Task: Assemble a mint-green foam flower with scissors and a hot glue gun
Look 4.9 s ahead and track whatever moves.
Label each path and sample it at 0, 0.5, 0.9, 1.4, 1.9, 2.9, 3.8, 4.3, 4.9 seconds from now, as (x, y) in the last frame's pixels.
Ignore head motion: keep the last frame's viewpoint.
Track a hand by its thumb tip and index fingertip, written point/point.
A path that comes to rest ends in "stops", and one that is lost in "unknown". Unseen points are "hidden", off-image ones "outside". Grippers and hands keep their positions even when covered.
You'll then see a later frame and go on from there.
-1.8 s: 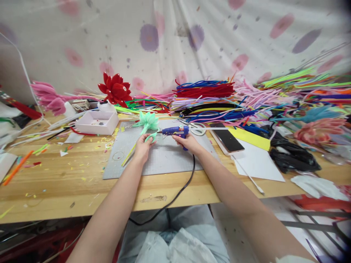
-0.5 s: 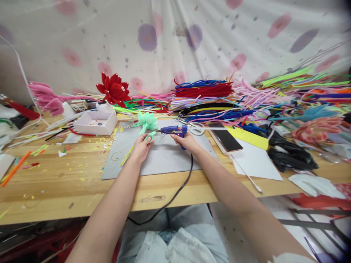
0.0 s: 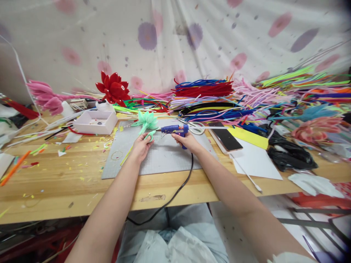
blue hot glue gun: (176, 130) (176, 130) (176, 130) (174, 131) (175, 131) (179, 129) (183, 128) stops
mint-green pipe-cleaner petal: (151, 134) (152, 134) (152, 134) (150, 135) (151, 136) (151, 134) (147, 128) (166, 124) (161, 126)
left hand: (152, 136)/(148, 134) (152, 136)/(148, 134) (152, 136)/(149, 134) (153, 136)/(149, 134) (153, 136)/(149, 134) (153, 136)/(149, 134) (148, 126)/(143, 125) (142, 122)/(136, 123) (142, 123)/(143, 126)
right hand: (171, 134)/(176, 139) (171, 135)/(175, 139) (171, 135)/(175, 139) (170, 135)/(174, 139) (171, 135)/(174, 138) (174, 133)/(179, 139) (164, 142)/(166, 138) (166, 127)/(168, 125) (173, 132)/(167, 130)

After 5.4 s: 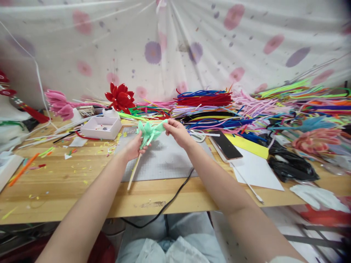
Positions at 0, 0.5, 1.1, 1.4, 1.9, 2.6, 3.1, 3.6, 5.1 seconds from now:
mint-green flower on a stem: (147, 131) (149, 132) (149, 133) (149, 132) (149, 132) (150, 129) (151, 128) (151, 128) (151, 121)
mint-green pipe-cleaner petal: (159, 128) (154, 132) (153, 132) hidden hidden hidden hidden hidden hidden
left hand: (142, 130)/(150, 139) (144, 131)/(152, 141) (145, 133)/(152, 142) (151, 138)/(152, 145) (151, 137)/(151, 145) (148, 137)/(149, 142) (148, 138)/(148, 142) (149, 139)/(150, 145) (150, 133)/(150, 138)
right hand: (163, 123)/(164, 127) (152, 129)/(155, 132) (151, 131)/(154, 132) (150, 132)/(154, 133) (149, 133)/(154, 134) (148, 136)/(149, 139) (150, 136)/(151, 137) (151, 133)/(149, 136) (148, 125)/(144, 128)

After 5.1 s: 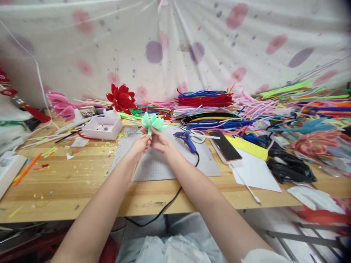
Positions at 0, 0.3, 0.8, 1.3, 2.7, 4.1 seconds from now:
mint-green flower on a stem: (152, 123) (155, 116) (154, 114) (155, 112) (154, 114) (151, 113)
left hand: (151, 134)/(151, 139) (154, 128)/(154, 132) (154, 126)/(156, 128) (156, 125)/(156, 130) (154, 126)/(156, 130) (152, 124)/(152, 130)
right hand: (149, 127)/(146, 129) (151, 121)/(150, 123) (151, 118)/(146, 123) (153, 114)/(148, 118) (153, 116)/(147, 123) (151, 120)/(149, 124)

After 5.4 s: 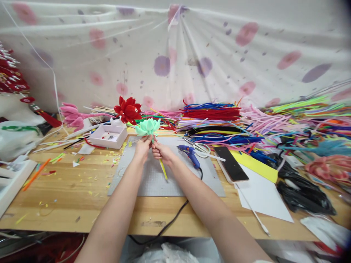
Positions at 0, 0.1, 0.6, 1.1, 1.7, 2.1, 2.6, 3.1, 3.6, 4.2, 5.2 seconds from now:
mint-green flower on a stem: (148, 127) (148, 127) (146, 126) (145, 126) (143, 125) (140, 111) (149, 138) (154, 137) (154, 139) (151, 140) (149, 135)
left hand: (155, 133)/(155, 136) (155, 133)/(155, 137) (154, 132)/(153, 135) (153, 132)/(152, 134) (154, 132)/(152, 136) (145, 121)/(141, 128) (140, 141)/(145, 142) (144, 140)/(145, 141) (145, 142)/(150, 142) unknown
right hand: (152, 140)/(155, 147) (152, 140)/(154, 147) (150, 140)/(151, 148) (150, 142)/(148, 141) (148, 140)/(150, 147) (152, 142)/(152, 146) (168, 134)/(166, 135) (164, 133)/(160, 130) (169, 127)/(159, 126) (169, 126)/(158, 124) (169, 122)/(153, 127)

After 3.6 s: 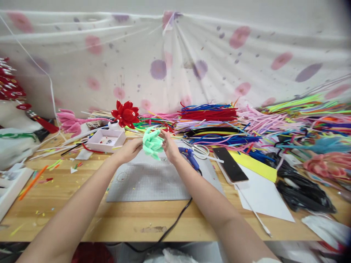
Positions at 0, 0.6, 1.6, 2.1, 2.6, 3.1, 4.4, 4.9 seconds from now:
right hand: (167, 130)/(157, 129) (167, 129)/(156, 127) (167, 125)/(151, 130) (154, 145)/(156, 128) (149, 155)/(152, 128) (157, 134)/(157, 137) (157, 131)/(159, 137) (161, 125)/(162, 135)

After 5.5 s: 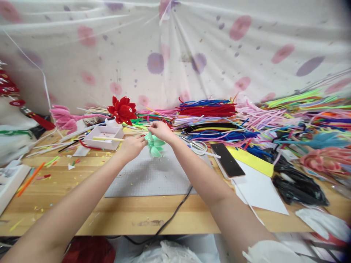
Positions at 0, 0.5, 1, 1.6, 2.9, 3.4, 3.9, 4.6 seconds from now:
mint-green flower on a stem: (155, 143) (141, 123) (145, 130) (145, 132) (142, 129) (141, 131) (150, 133) (144, 144)
left hand: (142, 142)/(146, 143) (135, 131)/(135, 135) (144, 136)/(144, 142) (146, 139)/(146, 143) (143, 139)/(140, 140) (142, 138)/(141, 137) (145, 141)/(142, 143) (139, 148)/(139, 142)
right hand: (148, 128)/(151, 131) (153, 125)/(154, 127) (153, 128)/(154, 125) (153, 130)/(153, 129) (156, 130)/(153, 132) (160, 129)/(160, 127) (162, 141)/(160, 141) (159, 152)/(157, 153)

